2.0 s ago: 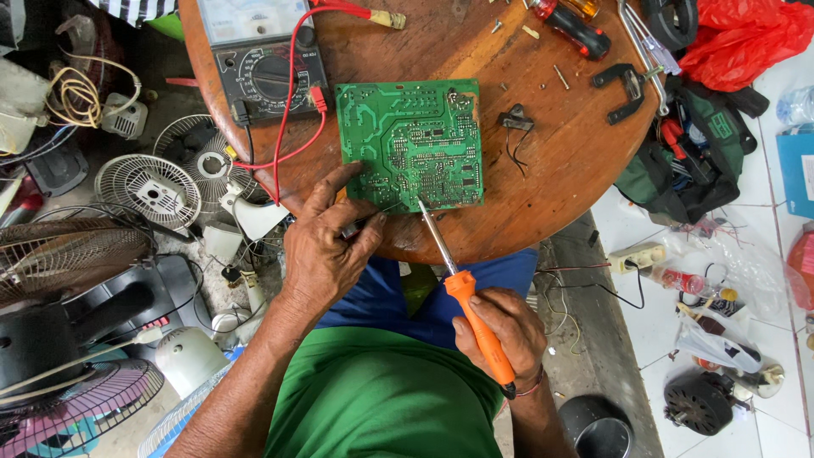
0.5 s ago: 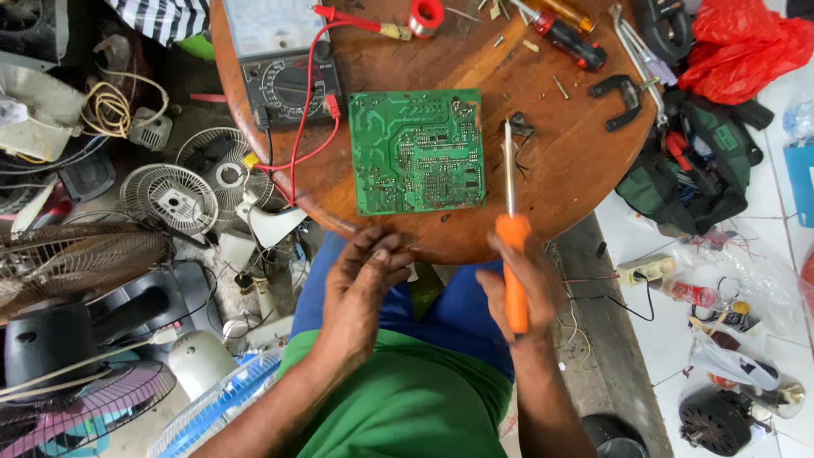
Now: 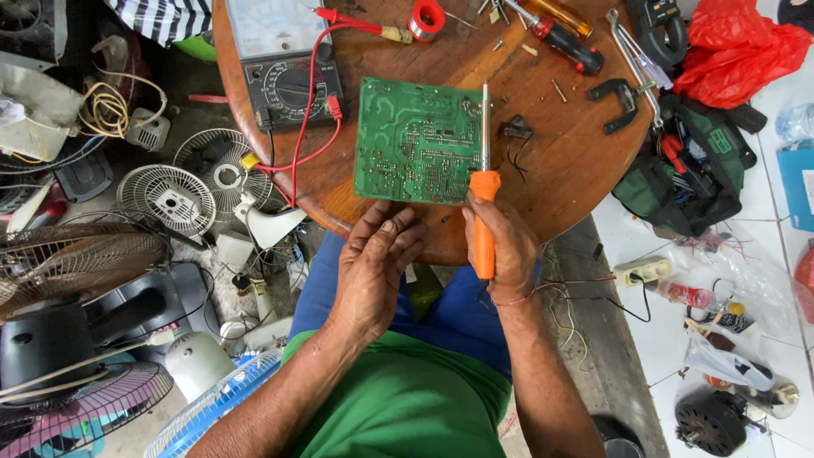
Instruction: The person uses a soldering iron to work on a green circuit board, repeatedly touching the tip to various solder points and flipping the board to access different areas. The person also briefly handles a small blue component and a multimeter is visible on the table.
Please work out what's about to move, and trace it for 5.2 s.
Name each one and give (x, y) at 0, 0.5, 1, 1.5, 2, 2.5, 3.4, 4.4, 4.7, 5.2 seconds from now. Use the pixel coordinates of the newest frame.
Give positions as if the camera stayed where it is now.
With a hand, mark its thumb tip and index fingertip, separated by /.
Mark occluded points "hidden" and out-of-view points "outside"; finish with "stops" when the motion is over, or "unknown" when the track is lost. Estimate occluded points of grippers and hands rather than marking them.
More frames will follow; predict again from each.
green circuit board: (421, 141) (433, 153) (433, 155) (436, 158) (433, 167) (423, 167) stops
orange-handled soldering iron: (485, 188) (504, 204) (502, 205) (507, 206) (500, 315) (478, 321) (472, 319) stops
left hand: (391, 225)/(393, 204) (401, 205)/(402, 190) (411, 188)/(399, 173) (413, 207)/(402, 198) (414, 221)/(407, 200) (402, 233)/(385, 194) (403, 234)/(386, 194) (405, 232)/(390, 200) stops
right hand: (464, 210)/(469, 195) (477, 224)/(491, 215) (477, 226)/(491, 215) (482, 227)/(497, 218) (492, 370)/(508, 332) (479, 360)/(490, 335) (473, 355)/(484, 331) (471, 352)/(482, 328) (469, 353)/(481, 328) (465, 346)/(475, 329)

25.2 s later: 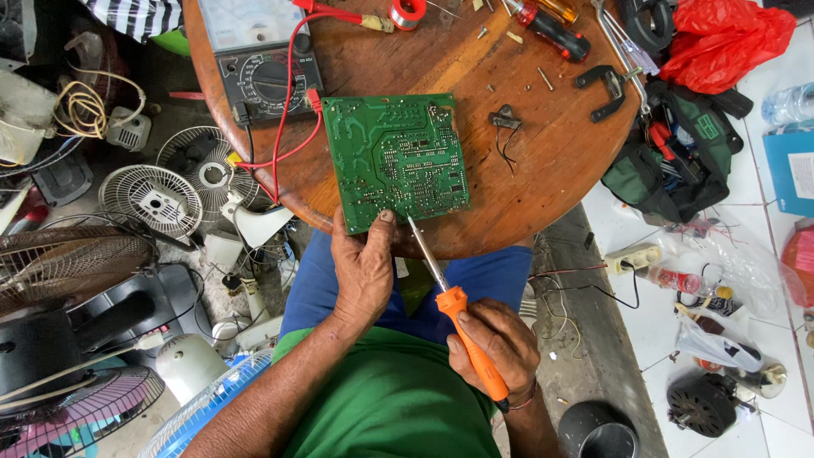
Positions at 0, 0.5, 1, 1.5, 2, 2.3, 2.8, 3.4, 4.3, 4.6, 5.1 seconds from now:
green circuit board: (398, 160) (399, 161) (399, 161) (412, 190) (405, 187) (406, 180) (428, 160) (424, 166) (407, 188) (404, 189) (397, 189)
orange-handled soldering iron: (455, 307) (453, 305) (455, 303) (522, 266) (525, 179) (513, 166) (538, 141) (527, 160) (504, 189) (501, 197) (502, 212)
left hand: (384, 214)/(376, 205) (383, 214)/(376, 202) (385, 214)/(377, 202) (385, 218)/(378, 216) (371, 197)/(373, 221) (358, 227)/(358, 222) (413, 158)/(378, 61) (402, 176)/(376, 116) (385, 206)/(381, 158) (380, 209)/(374, 167) (386, 221)/(368, 190)
right hand: (453, 339)/(463, 317) (450, 336)/(459, 316) (452, 336)/(461, 316) (480, 307)/(504, 287) (479, 211)/(500, 205) (483, 196)/(500, 191) (505, 179)/(527, 171) (493, 192)/(514, 187) (472, 219)/(490, 215) (469, 226)/(486, 222) (463, 250)/(486, 239)

